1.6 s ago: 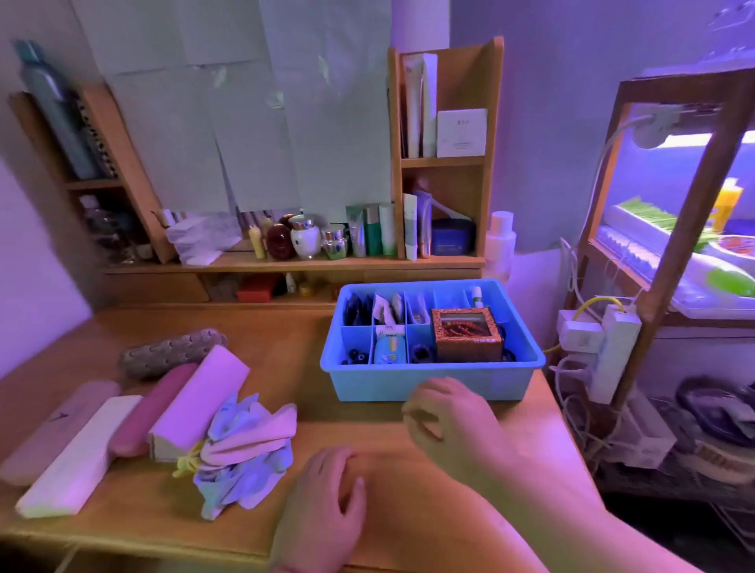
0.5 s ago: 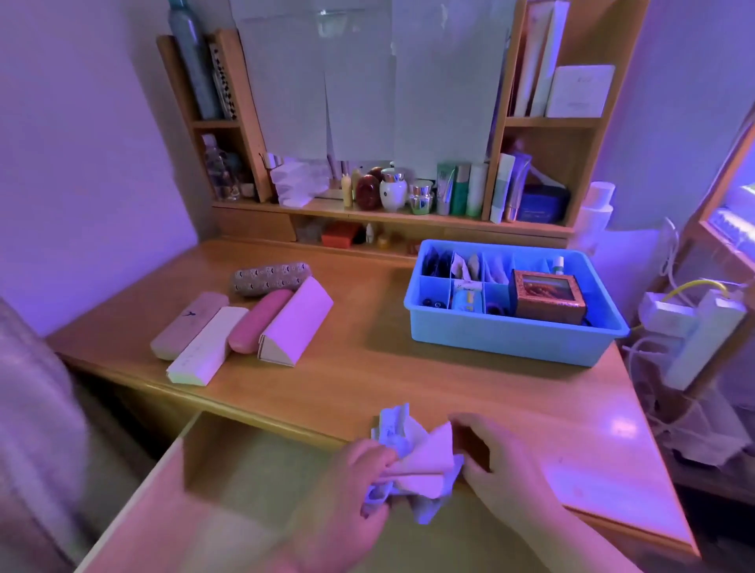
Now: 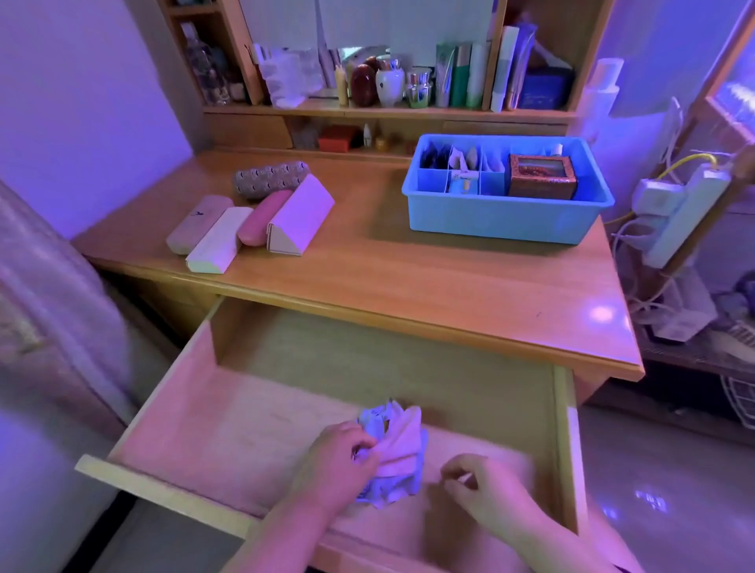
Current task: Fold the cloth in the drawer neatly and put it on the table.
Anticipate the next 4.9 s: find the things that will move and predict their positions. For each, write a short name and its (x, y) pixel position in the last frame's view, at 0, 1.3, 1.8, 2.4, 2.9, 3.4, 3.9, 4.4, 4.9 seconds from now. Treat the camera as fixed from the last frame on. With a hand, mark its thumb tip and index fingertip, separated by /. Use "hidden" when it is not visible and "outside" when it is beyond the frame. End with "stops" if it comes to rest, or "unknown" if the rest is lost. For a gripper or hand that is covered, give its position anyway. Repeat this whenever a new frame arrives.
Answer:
plain pink cloth: (400, 442) (456, 406) (474, 409) (504, 271) (485, 305) (479, 299) (481, 299) (485, 306) (484, 314)
grey-blue cloth: (393, 486) (402, 469) stops
light blue printed cloths: (376, 422) (352, 434) stops
left hand: (374, 458)/(378, 451) (447, 374)/(462, 379) (426, 382)/(438, 386) (431, 237)/(433, 242) (423, 320)/(437, 316) (429, 278)/(429, 278) (427, 278)/(427, 279) (420, 303)/(435, 281) (426, 299)/(428, 296)
right hand: (444, 483)/(437, 479) (474, 384)/(478, 379) (518, 363)/(516, 373) (577, 242)/(577, 251) (535, 333)/(531, 334) (533, 288)/(530, 286) (534, 287)/(536, 288) (553, 304)/(552, 302) (532, 306)/(535, 309)

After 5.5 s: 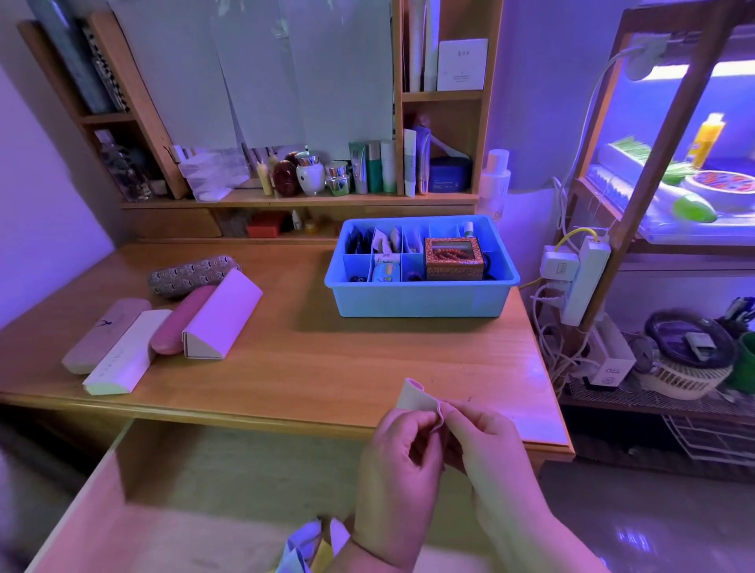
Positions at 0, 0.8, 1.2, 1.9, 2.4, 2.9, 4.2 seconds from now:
plain pink cloth: (420, 404) (426, 426) (440, 412) (454, 380) (464, 378) stops
pale pink cloth with print: (339, 535) (339, 535) (339, 535) (339, 535) (339, 535) (346, 553) (345, 532)
left hand: (436, 427)/(445, 418) (421, 416)/(390, 367) (408, 417)/(426, 417) (439, 384)/(440, 359) (324, 500)/(335, 496) (339, 552)/(327, 570) (328, 499)/(319, 508)
right hand: (437, 408)/(416, 410) (436, 391)/(434, 404) (454, 378)/(445, 382) (472, 375)/(465, 375) (402, 528)/(400, 525) outside (327, 466)/(335, 491)

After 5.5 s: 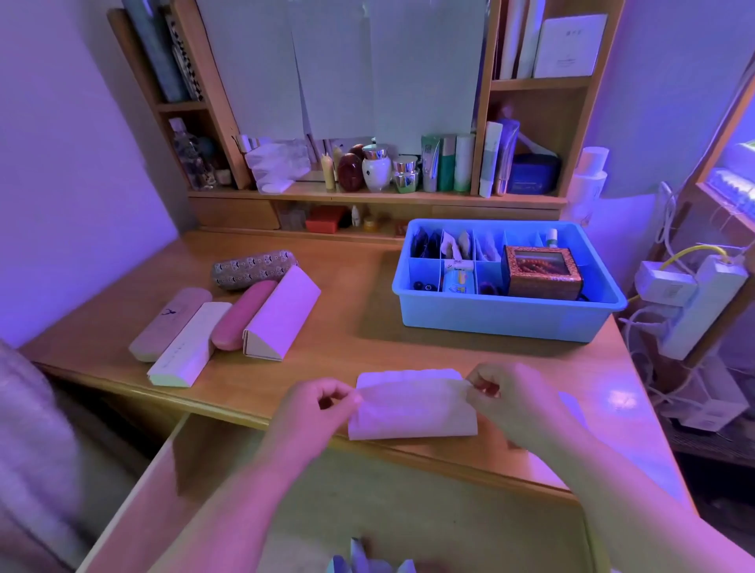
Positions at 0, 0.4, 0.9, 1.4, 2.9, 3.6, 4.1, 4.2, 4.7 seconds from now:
pale pink cloth with print: (412, 405) (411, 397) (408, 396) (409, 397) (448, 453) (494, 489) (561, 409) (552, 413) (547, 419)
left hand: (357, 397)/(359, 407) (366, 375)/(365, 381) (370, 376)/(371, 367) (368, 405)/(372, 410) (441, 467)/(460, 408) (461, 453)/(451, 434) (529, 406)/(533, 376) (519, 412)/(522, 383) (459, 443)/(476, 436)
right hand: (464, 389)/(468, 400) (466, 374)/(457, 375) (445, 381)/(441, 373) (463, 397)/(462, 408) (430, 427)/(440, 444) (506, 487)/(520, 489) (585, 392)/(589, 356) (578, 399)/(579, 365) (553, 459)/(554, 458)

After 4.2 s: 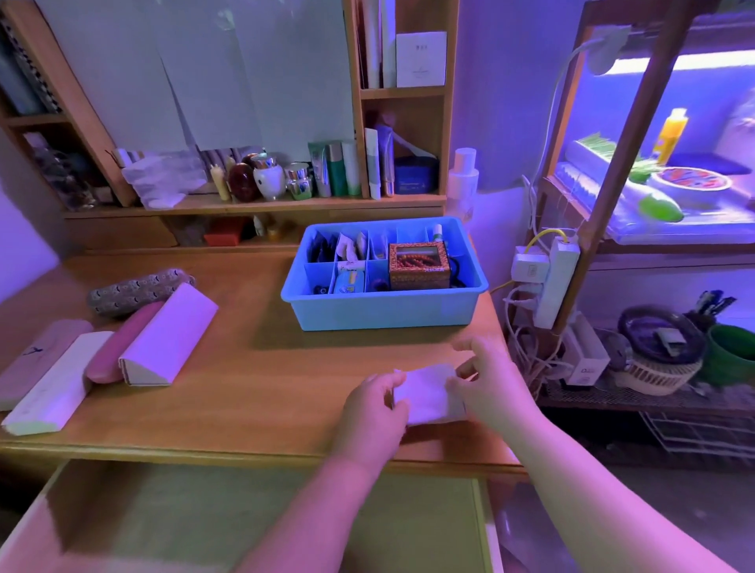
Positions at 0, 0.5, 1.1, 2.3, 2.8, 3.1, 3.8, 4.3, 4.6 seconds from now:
yellow cloth: outside outside outside outside outside (272, 499) (293, 415) (304, 403) (307, 398)
left hand: (400, 397)/(404, 370) (340, 436)/(353, 427) outside outside/(264, 553) (211, 557)/(194, 562) (201, 460)/(202, 459) (240, 461)/(248, 458) (266, 381)/(265, 389) (264, 378)/(264, 384)
right hand: (450, 377)/(450, 346) (419, 436)/(419, 434) outside outside (318, 565)/(324, 568) (331, 428)/(325, 442) (336, 433)/(335, 444) (357, 378)/(355, 381) (358, 370)/(355, 372)

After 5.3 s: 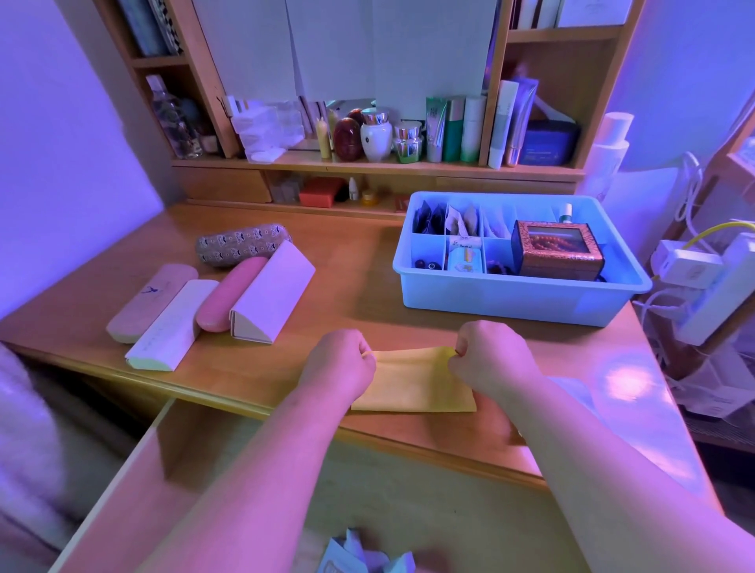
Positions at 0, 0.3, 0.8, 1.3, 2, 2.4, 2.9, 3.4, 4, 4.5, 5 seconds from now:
yellow cloth: (413, 380) (414, 381) (419, 383) (411, 460) (435, 481) (452, 515) (465, 498) (535, 504) (591, 386) (558, 411) (561, 418)
left hand: (363, 350)/(367, 358) (364, 354)/(365, 353) (373, 378)/(380, 353) (363, 432)/(355, 439) (465, 525)/(453, 460) (437, 483)/(402, 422) (440, 498)/(453, 454) (511, 537)/(497, 429) (547, 408)/(585, 414) (536, 435)/(559, 422) outside/(341, 572)
right hand: (466, 358)/(463, 354) (460, 352)/(457, 333) (473, 365)/(464, 363) (471, 437)/(482, 449) (420, 496)/(423, 498) (462, 481)/(463, 504) (463, 479)/(463, 466) (529, 495)/(537, 491) (625, 411)/(625, 409) (604, 416)/(588, 430) outside

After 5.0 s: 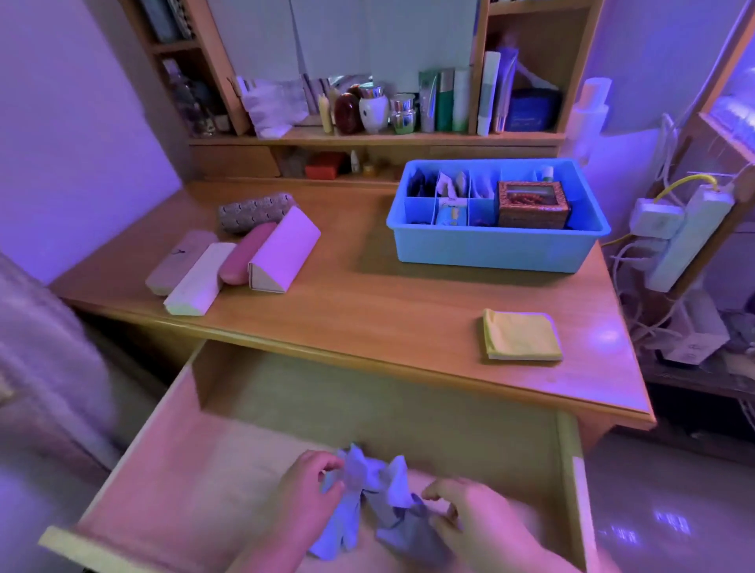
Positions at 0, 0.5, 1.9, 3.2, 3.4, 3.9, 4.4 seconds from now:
grey-blue cloth: (413, 532) (399, 536) (402, 456) (407, 413) (402, 428) (398, 402) (391, 303)
left hand: (340, 485)/(346, 468) (382, 471)/(380, 452) (369, 430)/(380, 449) (369, 431)/(344, 367) (370, 439)/(366, 368) (359, 413)/(363, 390) (359, 327)/(361, 319)
right hand: (432, 510)/(418, 490) (423, 532)/(424, 539) (439, 437)/(404, 422) (454, 393)/(449, 383) (438, 410)/(430, 414) (431, 368)/(443, 378) (431, 324)/(423, 323)

